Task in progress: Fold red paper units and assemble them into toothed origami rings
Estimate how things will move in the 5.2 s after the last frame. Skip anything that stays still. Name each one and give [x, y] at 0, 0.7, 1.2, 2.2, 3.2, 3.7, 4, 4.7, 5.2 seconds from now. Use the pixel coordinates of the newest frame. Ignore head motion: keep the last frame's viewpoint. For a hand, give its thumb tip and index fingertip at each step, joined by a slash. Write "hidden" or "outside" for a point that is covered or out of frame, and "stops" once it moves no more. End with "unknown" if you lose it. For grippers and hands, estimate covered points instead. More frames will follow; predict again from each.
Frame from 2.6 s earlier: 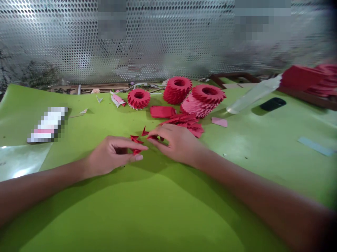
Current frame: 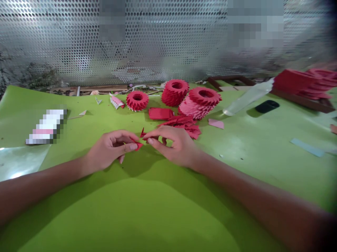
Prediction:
red folded paper strip: [138, 146] [135, 144] [135, 146] [137, 147] [135, 151] [136, 144] [138, 141] [137, 138] [133, 140]
red folded paper unit: [147, 139] [146, 141] [147, 140] [153, 146] [142, 150] [143, 143] hidden hidden hidden
left hand: [139, 146]/[138, 145] [134, 145]/[136, 143] [137, 150]/[138, 146] [134, 150]/[134, 151] [135, 152]/[137, 154] [136, 148]/[136, 147] [137, 145]/[137, 145] [135, 142]/[137, 143] [136, 143]/[134, 145]
right hand: [149, 140]/[143, 138] [149, 143]/[145, 141] [147, 143]/[145, 141] [151, 147]/[147, 147] [148, 153]/[144, 154] [147, 143]/[143, 143] [146, 141]/[142, 138] [148, 136]/[143, 134] [142, 148]/[139, 146]

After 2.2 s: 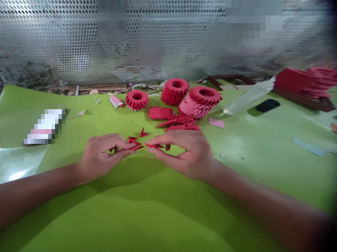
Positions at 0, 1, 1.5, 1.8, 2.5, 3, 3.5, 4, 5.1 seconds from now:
red folded paper strip: [136, 148] [135, 151] [136, 144] [137, 141] [137, 138] [133, 140] [136, 143] [136, 144] [133, 150]
red folded paper unit: [153, 146] [142, 151] [142, 143] hidden hidden hidden hidden hidden hidden
red folded paper unit: [137, 143] [137, 143] [137, 143] [137, 143] [137, 143] [139, 144] [144, 145] [145, 150] [142, 148]
left hand: [134, 150]/[134, 152] [135, 152]/[137, 154] [136, 148]/[136, 147] [137, 145]/[136, 145] [135, 143]/[136, 143] [136, 143]/[134, 145] [139, 146]/[135, 143] [139, 147]/[135, 146] [133, 151]/[133, 152]
right hand: [151, 147]/[147, 147] [148, 153]/[143, 155] [147, 144]/[143, 143] [146, 141]/[141, 138] [147, 136]/[143, 134] [142, 148]/[139, 146] [152, 146]/[143, 146] [144, 155]/[142, 150] [148, 151]/[143, 152]

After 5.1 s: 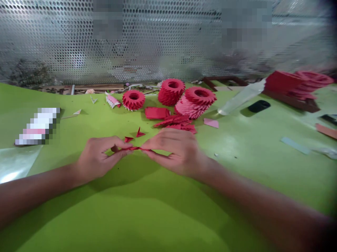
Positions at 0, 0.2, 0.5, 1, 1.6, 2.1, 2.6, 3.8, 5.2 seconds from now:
red folded paper strip: [129, 149] [129, 149] [131, 142] [131, 149] [133, 145] [132, 143] [128, 147] [126, 148] [128, 150]
red folded paper unit: [138, 148] [136, 148] [139, 139] hidden hidden hidden hidden hidden hidden
red folded paper unit: [140, 133] [140, 133] [140, 133] [140, 133] [143, 133] [146, 132] [150, 146] [142, 149] [142, 150]
left hand: [130, 150]/[130, 152] [131, 150]/[133, 151] [132, 146]/[131, 146] [133, 153]/[135, 155] [135, 150]/[134, 153] [134, 146]/[135, 147] [132, 148]/[136, 146] [131, 149]/[135, 146] [133, 151]/[139, 147]
right hand: [144, 150]/[140, 152] [140, 150]/[137, 150] [142, 142]/[139, 140] [140, 147]/[137, 146] [146, 136]/[146, 134] [146, 135]/[144, 133] [147, 146]/[143, 146] [144, 152]/[142, 151] [145, 151]/[140, 152]

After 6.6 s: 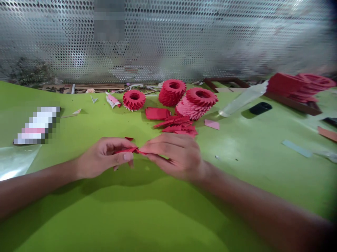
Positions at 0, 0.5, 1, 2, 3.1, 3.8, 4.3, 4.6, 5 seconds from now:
red folded paper strip: [129, 150] [129, 150] [129, 152] [128, 154] [127, 155] [130, 160] stops
red folded paper unit: [129, 139] [129, 139] [129, 139] [129, 139] [129, 139] [129, 139] [128, 138] [144, 138] [153, 139]
left hand: [135, 156]/[138, 156] [136, 156]/[137, 157] [136, 159]/[136, 161] [136, 158]/[137, 161] [136, 162]/[138, 160] [135, 165]/[138, 157] [136, 167]/[142, 147] [136, 165]/[143, 148] [135, 164]/[142, 148]
right hand: [144, 153]/[142, 152] [143, 153]/[141, 151] [143, 156]/[140, 152] [143, 158]/[141, 156] [145, 155]/[142, 155] [146, 167]/[138, 147] [139, 149]/[125, 143] [139, 145]/[142, 140] [145, 138]/[142, 133]

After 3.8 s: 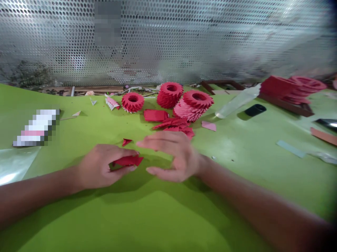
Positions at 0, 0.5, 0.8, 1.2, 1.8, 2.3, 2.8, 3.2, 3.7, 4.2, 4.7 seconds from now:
red folded paper strip: [128, 161] [130, 160] [129, 159] [129, 159] [128, 146] [130, 146] [128, 145] [130, 146] [129, 149] [127, 150] [127, 151]
red folded paper unit: [126, 141] [126, 139] [142, 139] [151, 140] [147, 141] [146, 143] [143, 145] [142, 141] [138, 150] stops
left hand: [134, 166]/[137, 158] [135, 168]/[141, 149] [135, 166]/[141, 150] [134, 165]/[140, 150] [130, 149]/[138, 145] [131, 150]/[136, 148] [129, 148]/[134, 148] [131, 150]/[138, 149] [129, 152]/[136, 154] [131, 155]/[137, 154] [132, 154]/[137, 154]
right hand: [144, 168]/[136, 148] [138, 150]/[124, 145] [137, 147]/[140, 141] [143, 140]/[140, 135] [142, 141]/[142, 141] [143, 143]/[140, 142] [142, 146]/[140, 145] [143, 144]/[136, 139] [141, 151]/[139, 150] [141, 152]/[139, 151] [140, 155]/[139, 152]

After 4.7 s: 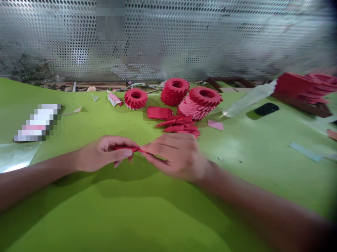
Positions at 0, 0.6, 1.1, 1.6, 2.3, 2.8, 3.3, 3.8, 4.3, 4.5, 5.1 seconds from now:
red folded paper strip: [128, 149] [127, 149] [126, 151] [125, 153] [127, 149] [125, 141] [127, 154] [130, 157] [128, 148] stops
small bunch of red paper units: hidden hidden hidden hidden hidden [186, 129] [155, 156] [149, 158] stops
left hand: [134, 153]/[139, 152] [134, 154]/[138, 154] [132, 155]/[137, 147] [134, 158]/[138, 144] [131, 157]/[136, 147] [133, 148]/[133, 136] [139, 161]/[140, 141] [137, 162]/[138, 147] [135, 153]/[135, 145] [134, 153]/[135, 146] [137, 159]/[138, 140]
right hand: [143, 153]/[142, 151] [143, 155]/[143, 155] [141, 146]/[145, 156] [136, 154]/[139, 161] [186, 132]/[181, 129] [177, 132]/[173, 130] [149, 148]/[143, 152] [136, 158]/[143, 163] [137, 149]/[142, 155] stops

